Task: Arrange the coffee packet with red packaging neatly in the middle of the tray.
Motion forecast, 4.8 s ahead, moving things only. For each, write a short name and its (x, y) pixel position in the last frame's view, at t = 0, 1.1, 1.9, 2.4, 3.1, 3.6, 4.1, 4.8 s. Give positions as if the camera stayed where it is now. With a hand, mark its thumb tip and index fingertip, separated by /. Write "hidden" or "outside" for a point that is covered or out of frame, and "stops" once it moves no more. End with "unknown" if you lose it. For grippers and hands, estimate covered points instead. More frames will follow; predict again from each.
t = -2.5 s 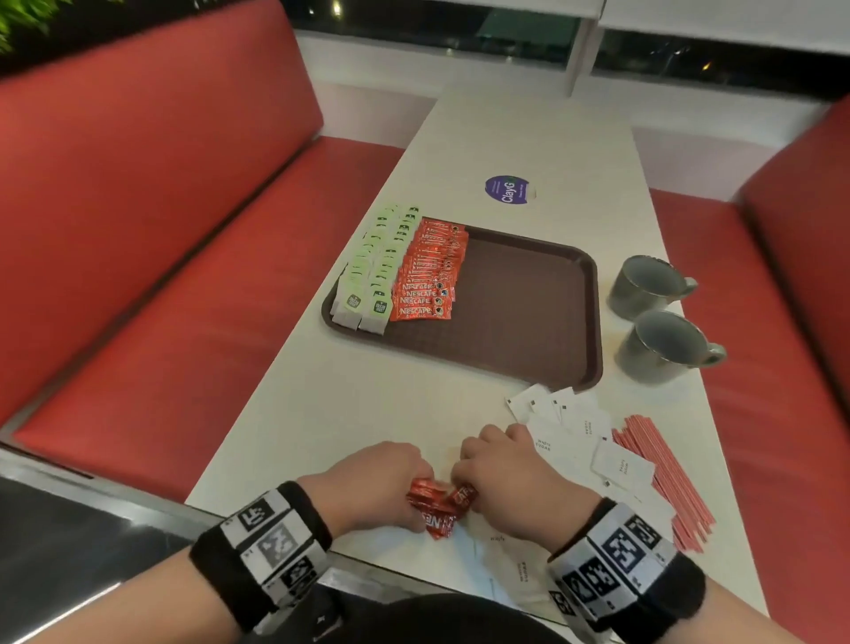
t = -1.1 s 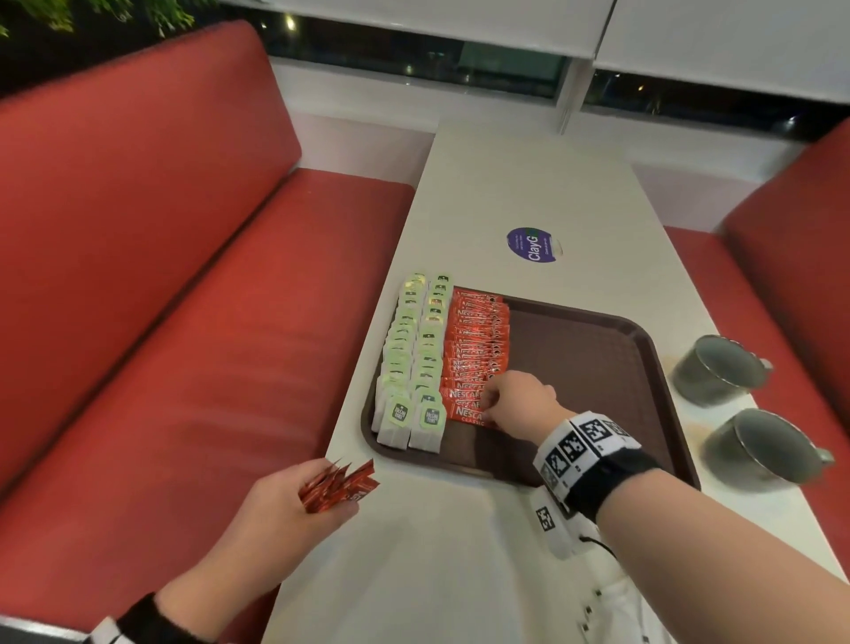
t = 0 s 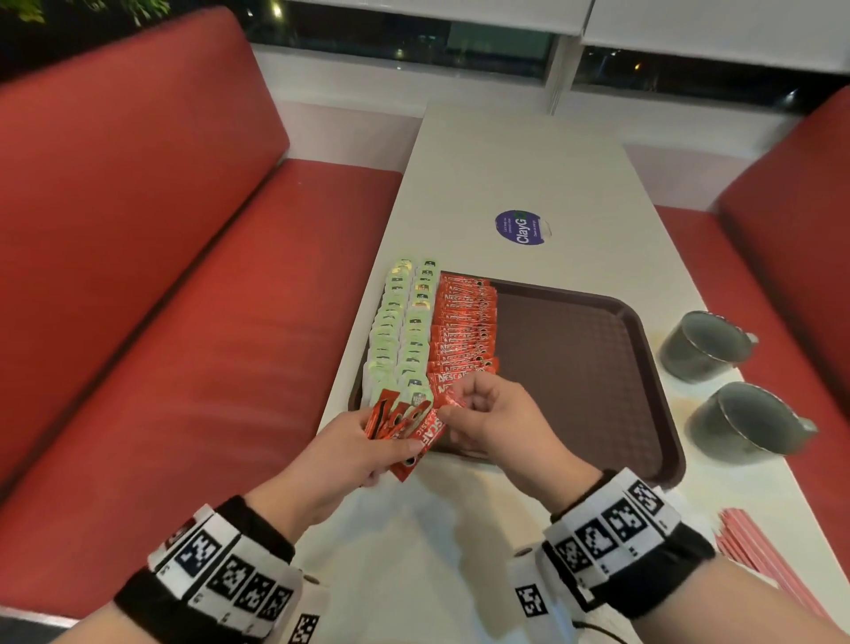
bunch of red coffee packets: (389, 421) (355, 423) (376, 416) (414, 454) (416, 428) (372, 410) (385, 438) (405, 429)
red coffee packet: (422, 437) (454, 407) stops
red coffee packet: hidden hidden hidden (466, 450) (483, 444) (463, 419) (461, 414) (463, 409)
left hand: (428, 448)/(419, 434) (380, 408)/(377, 418) (411, 405)/(410, 396) (460, 455)/(458, 441) (450, 442)/(440, 447) (405, 414)/(401, 427) (402, 419)/(419, 421) (427, 426)/(436, 426)
right hand: (436, 413)/(445, 406) (464, 399)/(461, 400) (452, 378)/(455, 388) (486, 417)/(495, 420) (504, 435)/(506, 438) (480, 418)/(482, 418) (479, 406)/(482, 411) (437, 410)/(422, 379)

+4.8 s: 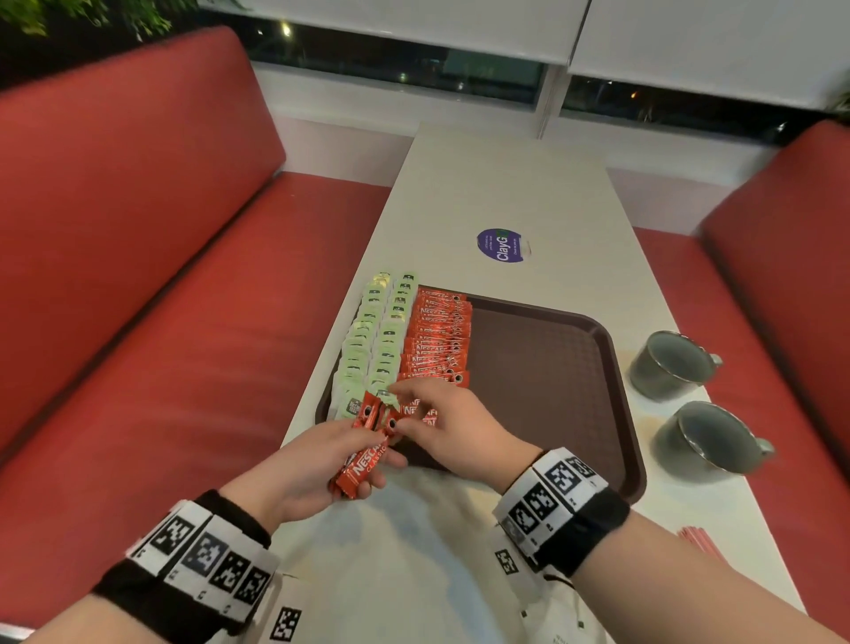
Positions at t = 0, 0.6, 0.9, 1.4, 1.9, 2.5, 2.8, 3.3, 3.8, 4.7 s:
bunch of red coffee packets: (365, 438) (348, 433) (352, 439) (361, 437) (368, 419) (349, 427) (348, 429) (405, 461) (435, 450) (429, 451)
red coffee packet: (371, 455) (438, 430) (430, 431) (429, 432) (427, 419) (427, 419) hidden hidden hidden hidden
red coffee packet: hidden hidden hidden hidden (405, 453) (432, 437) (428, 435) hidden hidden (432, 436)
left hand: (386, 436)/(398, 437) (370, 418)/(383, 432) (366, 418)/(374, 422) (368, 422)/(379, 432) (400, 444)/(395, 436) (360, 412)/(384, 417) (355, 402)/(387, 418) (410, 447)/(414, 455) (430, 439)/(435, 435) (453, 380)/(455, 351)
right hand: (398, 420)/(386, 389) (470, 428)/(474, 434) (455, 424)/(459, 428) (458, 419)/(463, 423) (433, 437)/(432, 427) (455, 438)/(460, 439) (452, 433)/(460, 437) (431, 433)/(427, 436) (460, 437)/(458, 442) (467, 330)/(453, 350)

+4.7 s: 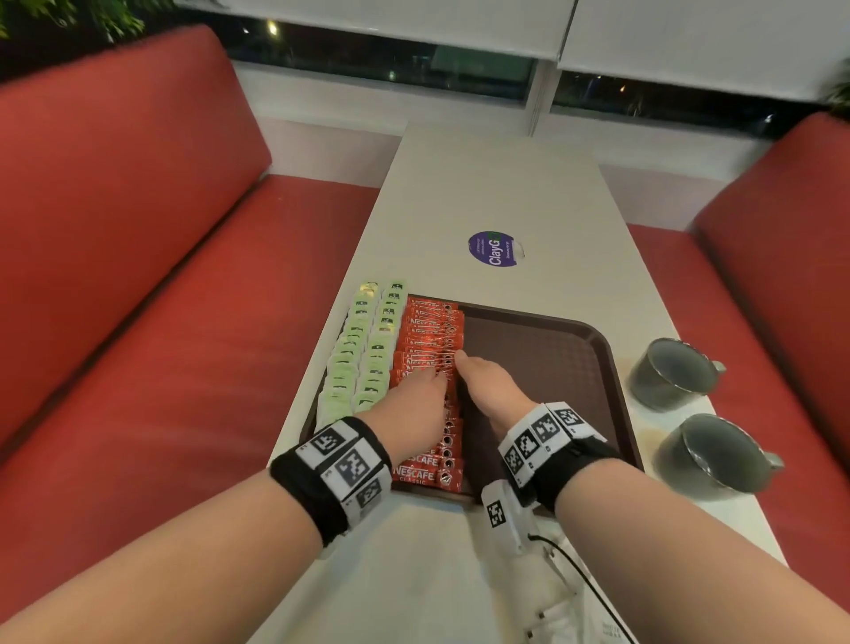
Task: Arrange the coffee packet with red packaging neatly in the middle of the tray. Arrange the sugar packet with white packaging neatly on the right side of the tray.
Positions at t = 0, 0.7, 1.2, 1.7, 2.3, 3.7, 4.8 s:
white sugar packet: hidden hidden hidden hidden hidden (630, 572) (660, 610)
white sugar packet: hidden hidden hidden hidden hidden (542, 608) (572, 638)
left hand: (445, 399)/(447, 366) (412, 359)/(417, 338) (357, 387)/(368, 370) (361, 385)/(374, 370) (375, 474)/(394, 460) outside/(565, 634) outside/(610, 585)
right hand: (459, 345)/(445, 366) (480, 314)/(464, 342) (474, 286)/(457, 320) (472, 276)/(467, 308) (759, 524)/(732, 501) (636, 611)/(652, 558) (674, 599)/(662, 621)

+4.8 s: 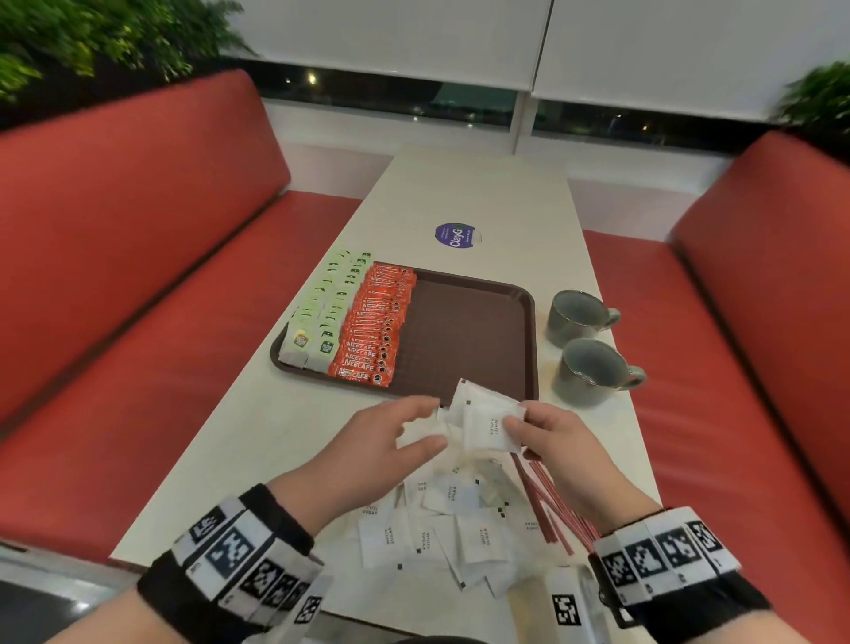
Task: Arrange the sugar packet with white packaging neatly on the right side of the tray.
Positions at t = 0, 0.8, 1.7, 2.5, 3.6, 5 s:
white sugar packet: hidden hidden (493, 466) (493, 490) (402, 426) (433, 280)
white sugar packet: (489, 421) (408, 430) (329, 440) (347, 416) (367, 398) (349, 327)
white sugar packet: (422, 432) (401, 443) (327, 444) (343, 420) (360, 395) (337, 312)
left hand: (448, 437)/(448, 394) (419, 433)/(427, 435) (349, 445)/(360, 436) (370, 421)/(379, 410) (388, 422)/(396, 396) (363, 315)/(353, 297)
right hand: (504, 419)/(494, 434) (442, 468)/(442, 434) (465, 500)/(482, 476) (481, 521)/(486, 486) (410, 430)/(413, 408) (440, 283)/(441, 278)

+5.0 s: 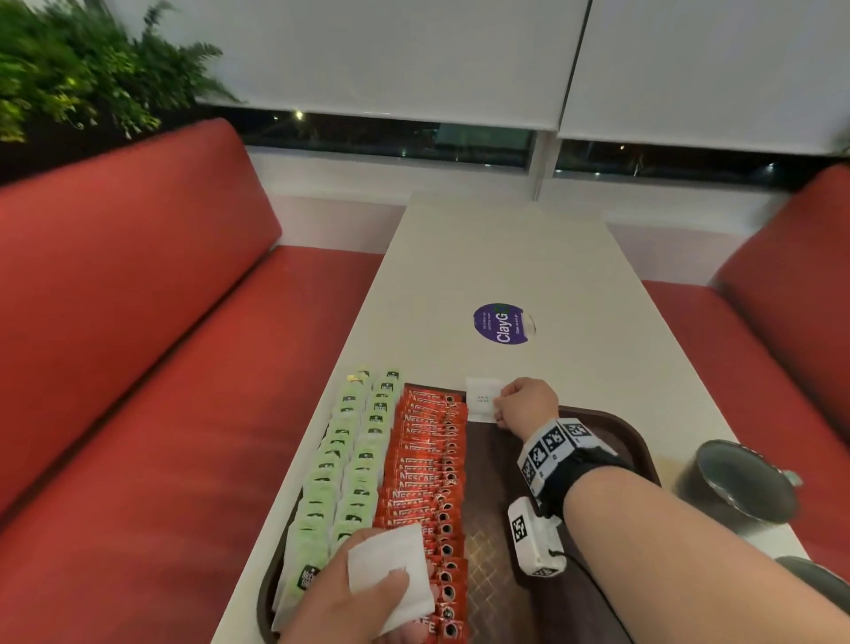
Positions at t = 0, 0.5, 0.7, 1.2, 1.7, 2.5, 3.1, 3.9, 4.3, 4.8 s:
white sugar packet: (396, 575) (414, 524) (429, 512) (497, 412) (483, 408) (483, 400) stops
white sugar packet: (379, 575) (387, 524) (401, 514) (388, 516) (378, 512) (467, 439) (484, 421) stops
left hand: (420, 557)/(398, 515) (426, 527)/(417, 498) (440, 513)/(429, 483) (388, 506)/(394, 482) (384, 498)/(385, 479) (425, 477)/(415, 461) (389, 494)/(389, 489) outside outside outside
right hand: (497, 405)/(499, 403) (456, 457)/(463, 468) (454, 498)/(458, 493) (513, 408)/(518, 410) (495, 398)/(499, 400) (483, 437)/(488, 444) (502, 413)/(505, 426) outside outside outside

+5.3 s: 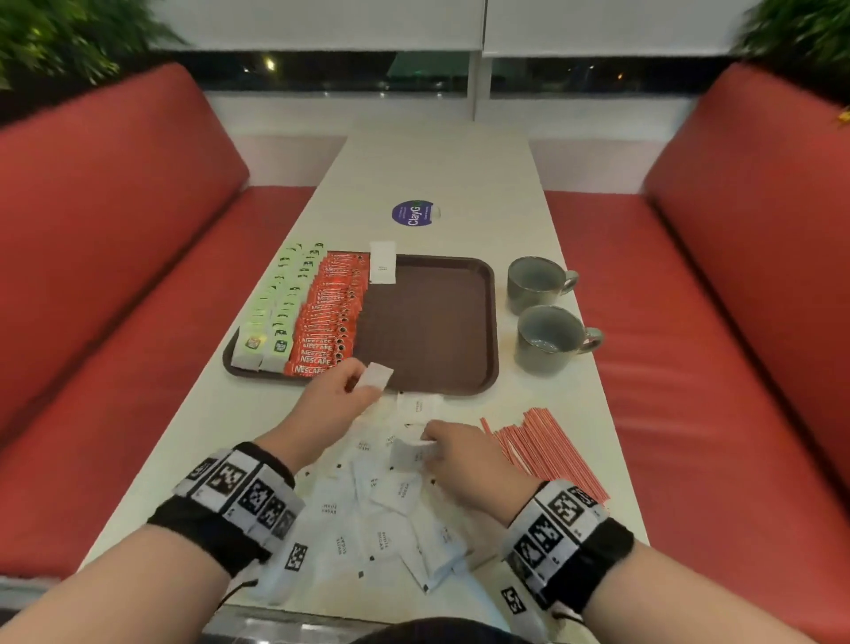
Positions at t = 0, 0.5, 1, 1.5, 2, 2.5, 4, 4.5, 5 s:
white sugar packet: (413, 453) (403, 425) (360, 320) (386, 273) (386, 280) (378, 272) stops
white sugar packet: (373, 378) (365, 414) (283, 371) (274, 342) (292, 337) (319, 311) (378, 286) stops
left hand: (381, 388)/(372, 390) (391, 433)/(388, 414) (282, 349)/(297, 350) (268, 325)/(274, 315) (284, 323)/(291, 313) (311, 296)/(318, 285) (280, 343)/(285, 339) (365, 444)/(371, 410) (373, 427)/(387, 413)
right hand: (434, 452)/(419, 449) (401, 424)/(407, 424) (371, 323)/(371, 323) (393, 273)/(390, 267) (393, 274)/(398, 279) (325, 298)/(328, 303) (391, 286)/(393, 289) (413, 482)/(422, 453) (390, 454)/(413, 426)

